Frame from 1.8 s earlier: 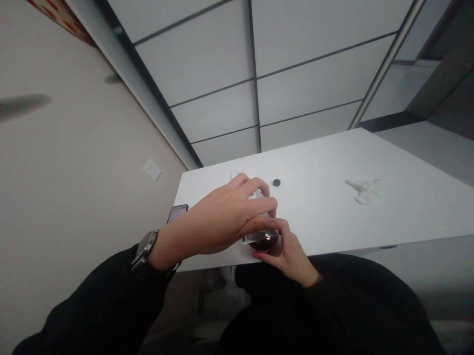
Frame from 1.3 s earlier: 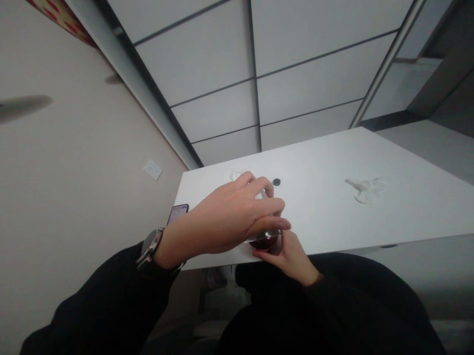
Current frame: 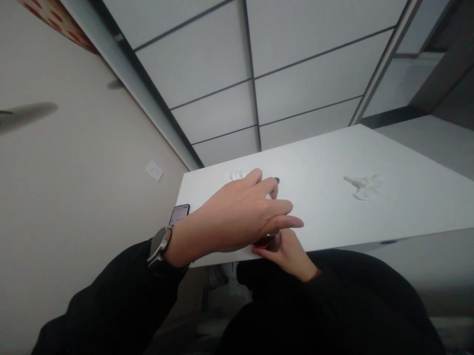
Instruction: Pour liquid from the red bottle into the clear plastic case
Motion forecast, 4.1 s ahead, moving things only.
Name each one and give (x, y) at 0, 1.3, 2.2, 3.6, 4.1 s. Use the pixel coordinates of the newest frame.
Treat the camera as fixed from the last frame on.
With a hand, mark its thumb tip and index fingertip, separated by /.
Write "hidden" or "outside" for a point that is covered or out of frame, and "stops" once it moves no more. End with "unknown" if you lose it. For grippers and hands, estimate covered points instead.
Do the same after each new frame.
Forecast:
dark red bottle: (268, 242) (261, 230) (291, 213) (264, 223) (260, 224)
clear square plastic container: hidden (219, 219) (223, 207) (223, 207) hidden
clear square plastic container: hidden (255, 208) (255, 208) (229, 230) (224, 221)
left hand: (284, 223)/(273, 219) (232, 235)/(231, 202) (246, 219)/(230, 184) (236, 248)/(219, 214) (234, 233)/(225, 199)
right hand: (252, 247)/(260, 222) (252, 249)/(264, 215) (275, 225)/(300, 200) (257, 238)/(266, 206) (254, 241)/(265, 202)

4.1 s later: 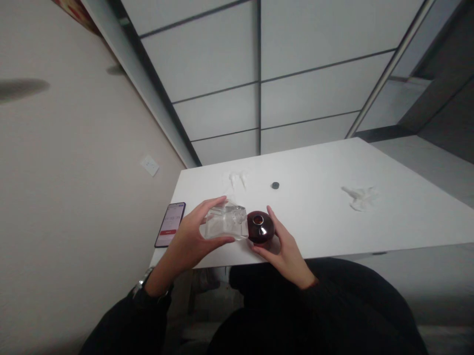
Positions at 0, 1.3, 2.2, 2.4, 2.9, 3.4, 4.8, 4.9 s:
clear square plastic container: (225, 223) (229, 218) (228, 216) (227, 215) (227, 213) (228, 212) (232, 213) (232, 213)
left hand: (235, 236)/(227, 200) (237, 236)/(241, 195) (234, 234)/(242, 193) (233, 233)/(240, 192) (232, 231)/(242, 192) (230, 229)/(242, 190) (233, 229)/(248, 194) (233, 230)/(248, 195)

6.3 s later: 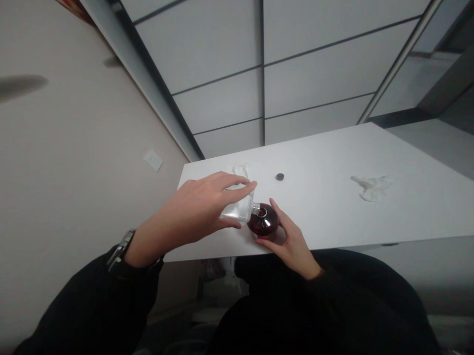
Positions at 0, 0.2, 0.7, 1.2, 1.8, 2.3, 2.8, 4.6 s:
dark red bottle: (264, 221) (263, 220) (264, 220) (264, 221) (264, 221) (264, 222) (267, 224) (273, 232)
clear square plastic container: (238, 205) (238, 205) (240, 206) (243, 206) (250, 204) (253, 202) (259, 199) (248, 181)
left hand: (236, 219)/(255, 187) (236, 222)/(254, 189) (238, 222)/(256, 194) (237, 219)/(259, 195) (239, 221)/(261, 197) (242, 219)/(265, 197) (250, 214)/(267, 201) (262, 212)/(281, 207)
right hand: (256, 238)/(268, 198) (256, 238)/(268, 197) (256, 239)/(269, 197) (256, 239)/(268, 197) (255, 238)/(263, 203) stops

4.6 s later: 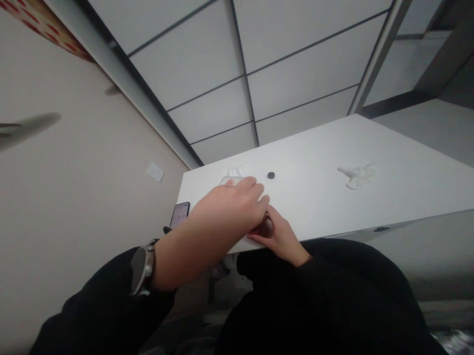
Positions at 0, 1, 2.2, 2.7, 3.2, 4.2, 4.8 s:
dark red bottle: (264, 227) (265, 213) (276, 191) (276, 191) (276, 191) (274, 181) (291, 192)
clear square plastic container: hidden (225, 209) (231, 203) (236, 204) (236, 203) (226, 200) (254, 222)
clear square plastic container: (233, 183) (243, 188) (249, 198) stops
left hand: (243, 208)/(260, 203) (242, 194)/(236, 175) (245, 208)/(241, 189) (246, 207)/(241, 188) (244, 208)/(241, 189) (226, 203)/(220, 188) (261, 237)/(247, 216)
right hand: (248, 234)/(253, 205) (256, 226)/(267, 199) (288, 191)/(288, 188) unknown

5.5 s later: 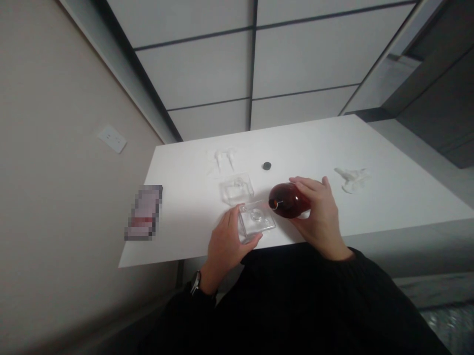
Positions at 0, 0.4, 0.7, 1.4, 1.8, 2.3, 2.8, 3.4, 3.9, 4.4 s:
dark red bottle: (290, 200) (292, 199) (290, 199) (290, 197) (291, 197) (292, 196) (294, 196) (297, 194) stops
right hand: (284, 205)/(291, 184) (288, 203)/(289, 185) (289, 203)/(286, 187) (291, 203)/(286, 188) (292, 202)/(284, 189) (293, 203)/(285, 189) (294, 203)/(285, 190) (296, 202)/(287, 189) stops

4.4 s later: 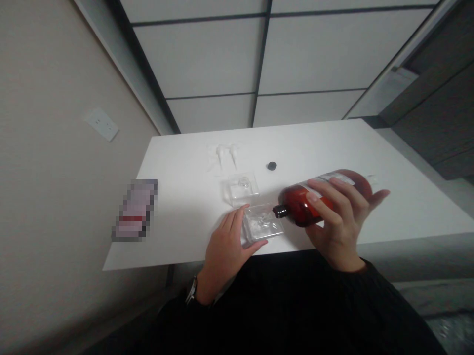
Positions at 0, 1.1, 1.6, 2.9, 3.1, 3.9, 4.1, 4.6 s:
dark red bottle: (323, 199) (323, 199) (325, 199) (319, 192) (324, 192) (317, 190) (315, 190) (307, 191)
clear square plastic container: (264, 223) (264, 222) (264, 222) (230, 228) (212, 219) (223, 192) (237, 200) (242, 204)
left hand: (264, 239)/(249, 206) (264, 240)/(251, 207) (265, 240)/(250, 207) (230, 242)/(218, 215) (216, 233)/(200, 203) (237, 204)/(235, 167) (246, 212)/(245, 174) (251, 216)/(252, 177)
right hand: (312, 208)/(306, 194) (311, 208)/(305, 197) (309, 206)/(302, 198) (300, 201)/(332, 176) (301, 201)/(334, 176) unknown

